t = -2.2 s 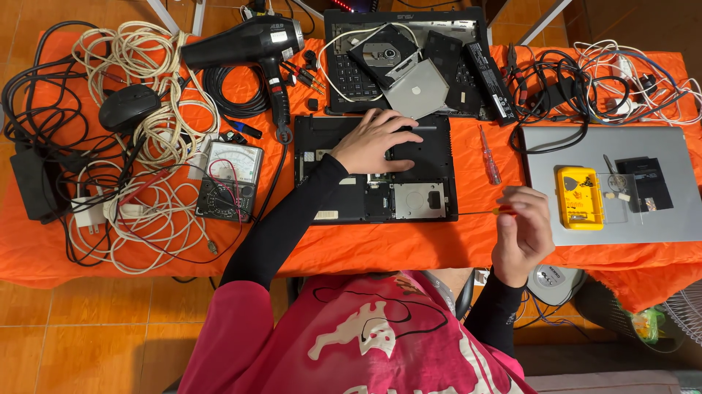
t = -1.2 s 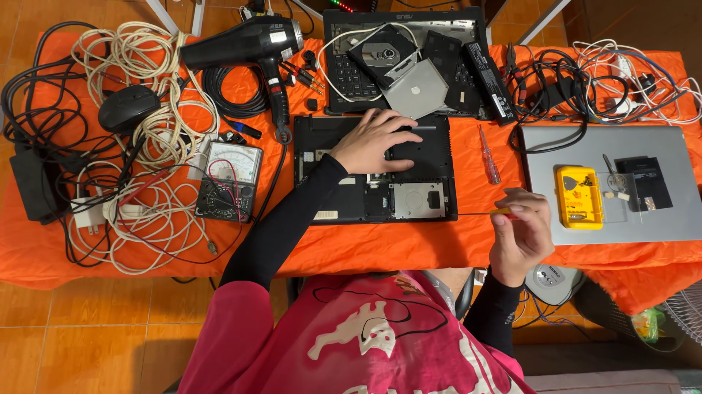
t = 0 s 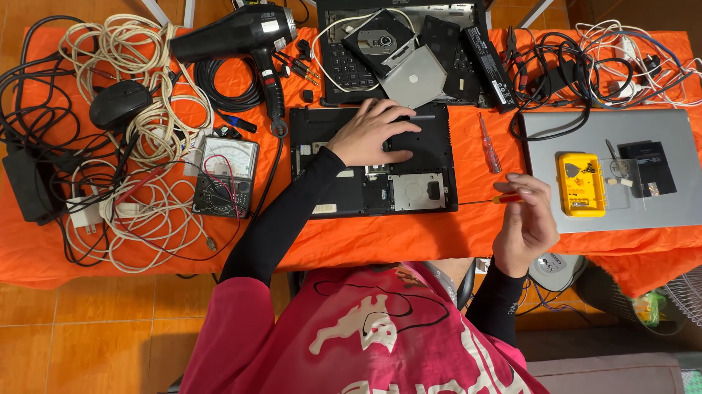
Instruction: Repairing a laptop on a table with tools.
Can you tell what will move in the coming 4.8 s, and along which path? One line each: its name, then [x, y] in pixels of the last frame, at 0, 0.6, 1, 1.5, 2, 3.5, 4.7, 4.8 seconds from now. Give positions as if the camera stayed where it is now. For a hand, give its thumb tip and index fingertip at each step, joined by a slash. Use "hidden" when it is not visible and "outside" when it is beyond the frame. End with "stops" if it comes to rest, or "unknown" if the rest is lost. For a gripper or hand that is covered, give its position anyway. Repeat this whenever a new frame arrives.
right hand: [510, 198]/[515, 189] [504, 198]/[514, 191] [507, 204]/[512, 192] [499, 202]/[514, 192] [501, 200]/[517, 200] [491, 198]/[506, 196] [495, 200]/[505, 196] [498, 202]/[506, 193]

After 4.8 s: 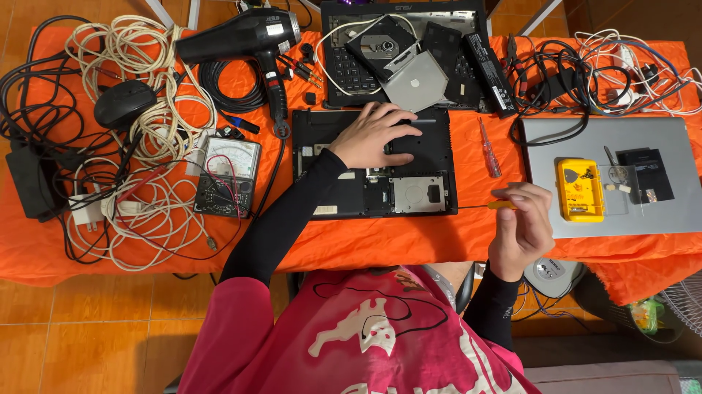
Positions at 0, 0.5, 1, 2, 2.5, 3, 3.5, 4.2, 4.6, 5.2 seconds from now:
right hand: [499, 204]/[507, 196] [501, 201]/[513, 194] [496, 199]/[510, 188] [500, 203]/[519, 192] [502, 203]/[513, 193] [505, 205]/[517, 197] [513, 206]/[516, 195] [506, 204]/[512, 194] stops

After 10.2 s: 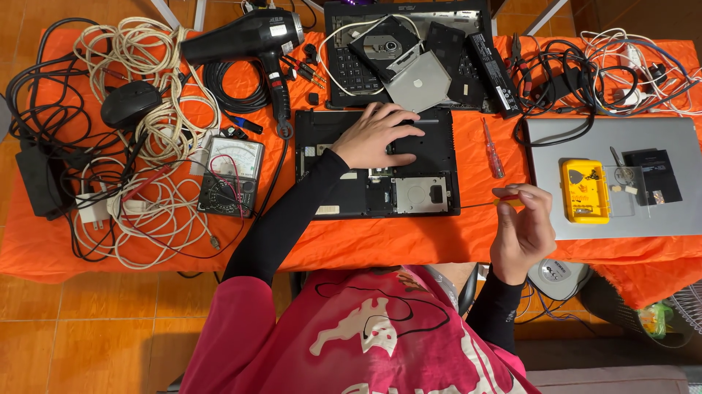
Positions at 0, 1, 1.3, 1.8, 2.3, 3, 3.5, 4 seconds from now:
right hand: [499, 201]/[519, 190] [502, 204]/[517, 190] [501, 206]/[516, 192] [497, 206]/[514, 196] [496, 207]/[517, 193] [492, 207]/[507, 196] stops

